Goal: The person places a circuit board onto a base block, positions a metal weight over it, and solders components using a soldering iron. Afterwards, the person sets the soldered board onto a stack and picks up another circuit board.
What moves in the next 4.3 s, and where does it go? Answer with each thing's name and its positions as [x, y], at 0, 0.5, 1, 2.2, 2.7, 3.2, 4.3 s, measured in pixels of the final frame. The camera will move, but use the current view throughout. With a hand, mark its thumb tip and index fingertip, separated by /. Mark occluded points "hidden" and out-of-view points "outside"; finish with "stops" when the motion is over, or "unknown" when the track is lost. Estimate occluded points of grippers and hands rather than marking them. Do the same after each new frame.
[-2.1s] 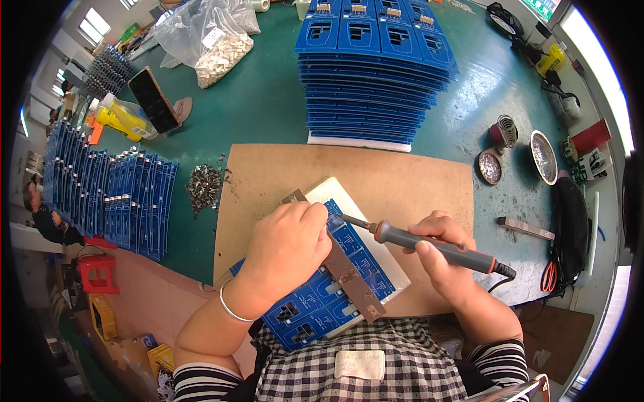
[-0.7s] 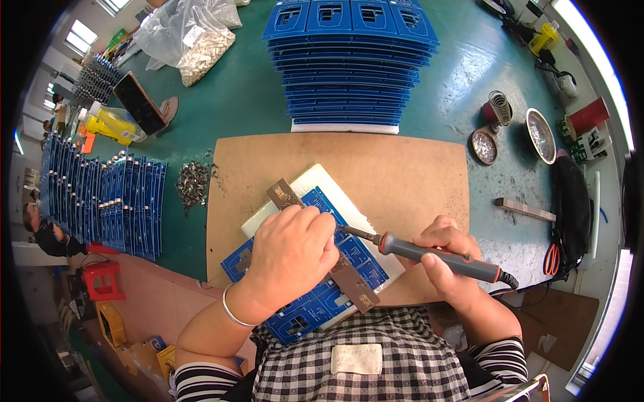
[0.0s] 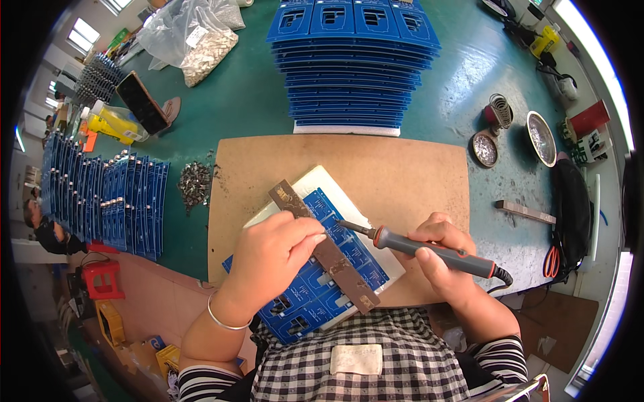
gray and orange soldering iron: [421, 249] [386, 270] [444, 256] [423, 262] [428, 266] [441, 283] [434, 278]
thin solder wire: hidden [358, 294] [306, 263] [325, 247] [332, 250] [342, 263] [349, 251]
left hand: [313, 238]/[312, 234] [359, 294]/[355, 289] [283, 273]/[282, 277] [304, 259]/[300, 265] [309, 260]/[310, 264] [319, 272]/[320, 275] [327, 263]/[327, 267]
right hand: [412, 255]/[411, 239] [373, 302]/[374, 284] [438, 279]/[432, 250] [422, 263]/[410, 249] [428, 270]/[416, 252] [440, 291]/[429, 272] [434, 285]/[422, 267]

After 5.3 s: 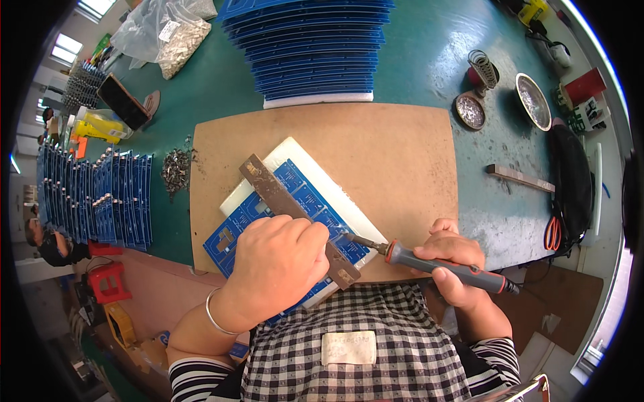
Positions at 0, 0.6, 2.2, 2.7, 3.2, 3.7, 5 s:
gray and orange soldering iron: [431, 264] [422, 261] [437, 275] [437, 270] [445, 285] [441, 284] [440, 281]
thin solder wire: hidden hidden hidden [343, 246] hidden hidden [284, 245]
left hand: [311, 245]/[310, 248] [316, 237]/[314, 241] [328, 257]/[328, 259] [328, 255]/[329, 251] [333, 272]/[336, 269] [333, 269]/[337, 267] [271, 249]/[268, 249]
right hand: [433, 275]/[416, 255] [424, 271]/[410, 250] [439, 287]/[425, 266] [440, 282]/[425, 260] [445, 297]/[433, 277] [441, 297]/[429, 277] [445, 280]/[440, 269]

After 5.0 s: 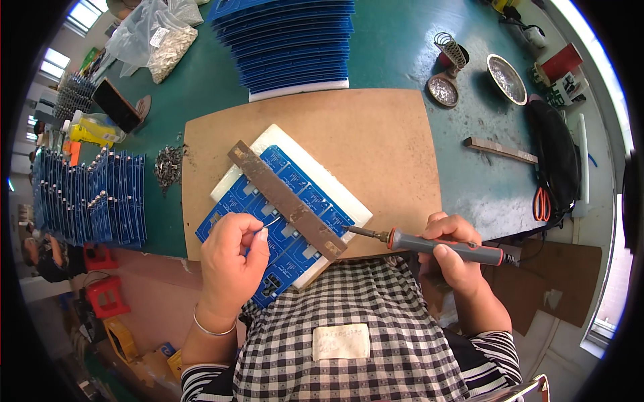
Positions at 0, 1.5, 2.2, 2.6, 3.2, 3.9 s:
gray and orange soldering iron: [428, 247] [501, 154] [502, 195] stops
thin solder wire: [272, 223] hidden [239, 251] hidden hidden hidden
flat brown metal weight bar: [287, 202] [287, 202] [318, 189] [417, 175] [416, 211] [416, 211]
blue circuit board panel: [274, 223] [274, 223] [263, 225] [86, 230] [88, 213] [84, 225]
left hand: [259, 228]/[256, 227] [191, 261]/[199, 258] [248, 262]/[259, 252] [109, 263]/[114, 249] [88, 224]/[102, 233] [100, 218]/[122, 227]
right hand: [432, 247]/[427, 238] [511, 169]/[498, 157] [323, 176]/[314, 140] [420, 173]/[421, 141] [390, 226]/[380, 187] [362, 225]/[349, 212]

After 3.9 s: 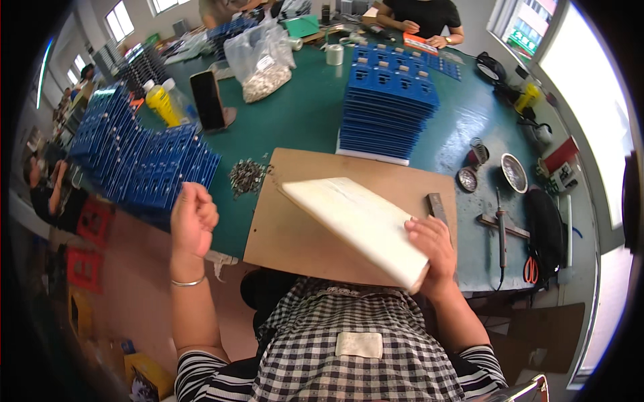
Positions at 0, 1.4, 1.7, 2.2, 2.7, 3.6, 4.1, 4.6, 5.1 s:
blue circuit board panel: [392, 72] [392, 72] [396, 83] [383, 74] [249, 190] [241, 215] [254, 219] [276, 227] [316, 236]
white foam and wood base block: [360, 227] [394, 62] [394, 62] [382, 39] [261, 124] [277, 109] [272, 167] [282, 194] [340, 199]
left hand: [181, 178]/[199, 197] [354, 48]/[351, 58] [353, 47]/[347, 56] [300, 25]/[313, 43] [226, 154]/[242, 126] [226, 183]/[242, 155] [236, 186]/[252, 157] [260, 183]/[278, 154] [322, 187]/[353, 165]
right hand: [408, 252]/[407, 237] [430, 63]/[429, 69] [426, 65]/[429, 65] [432, 40]/[430, 42] [303, 117]/[333, 90] [334, 123]/[331, 114] [323, 163]/[332, 144] [315, 170]/[322, 131] [334, 196]/[348, 158]

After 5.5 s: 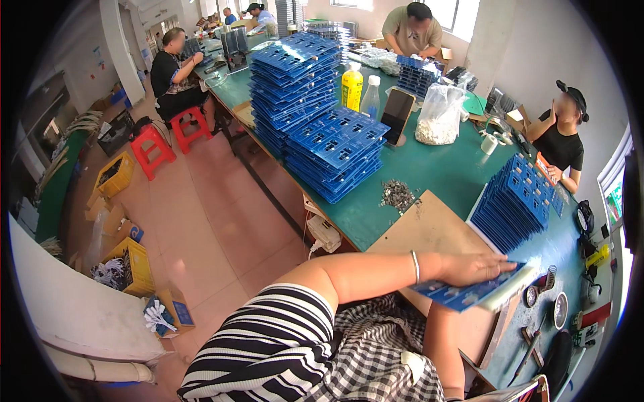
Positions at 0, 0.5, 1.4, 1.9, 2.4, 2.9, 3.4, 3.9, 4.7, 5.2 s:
gray and orange soldering iron: [530, 350] [530, 350] [530, 350] [530, 350] [530, 350] [530, 350] [530, 350] [530, 350] [530, 340] [447, 320]
flat brown metal weight bar: [501, 327] [501, 327] [501, 327] [501, 327] [501, 327] [501, 327] [499, 319] [461, 280] [451, 277] [451, 277]
blue circuit board panel: [471, 283] [455, 320] [435, 291] [432, 295] [431, 293] [431, 291] [424, 283] stops
white foam and wood base block: [488, 287] [457, 316] [442, 287] [443, 288] [451, 279] stops
left hand: [497, 275]/[512, 267] [471, 338]/[485, 335] [450, 319]/[463, 321] [457, 304]/[455, 305] [454, 279]/[454, 275] [426, 300]/[443, 295] [425, 299]/[442, 295] [423, 299]/[441, 295] [394, 297]/[405, 287] [409, 334]/[416, 323]
right hand: [477, 276]/[485, 260] [446, 368]/[461, 343] [467, 326]/[470, 282] [462, 322]/[464, 292] [464, 297]/[463, 282] [464, 311]/[469, 277] [487, 337]/[499, 333] [459, 303]/[469, 293] [527, 353]/[532, 350] [417, 339]/[435, 329]

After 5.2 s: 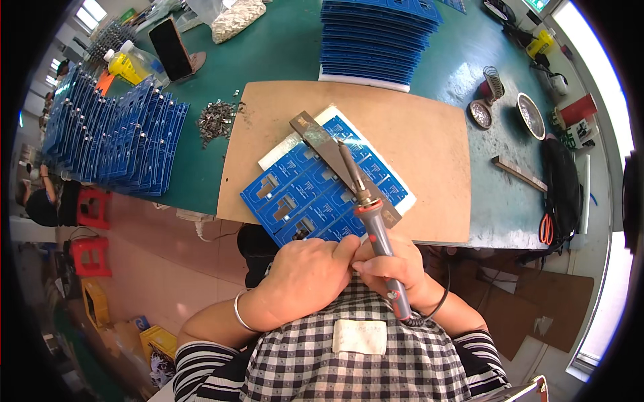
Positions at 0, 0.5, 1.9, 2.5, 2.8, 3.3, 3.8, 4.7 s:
gray and orange soldering iron: [377, 231] [456, 244] [428, 264] [425, 261] [434, 258] [426, 262] [431, 264] [430, 258]
thin solder wire: [298, 264] [318, 255] [339, 255] [342, 247] [336, 244] [341, 247] stops
left hand: [346, 264]/[345, 248] [304, 256]/[305, 253] [320, 266]/[321, 266] [323, 261]/[324, 261] [317, 257]/[318, 256] [320, 259]/[322, 258] [328, 271]/[330, 266] [322, 257]/[324, 259]
right hand: [355, 272]/[359, 266] [460, 293]/[474, 249] [425, 270]/[428, 262] [423, 265]/[425, 258] [435, 265]/[435, 255] [426, 267]/[428, 259] [430, 269]/[434, 257] [436, 266]/[431, 255]

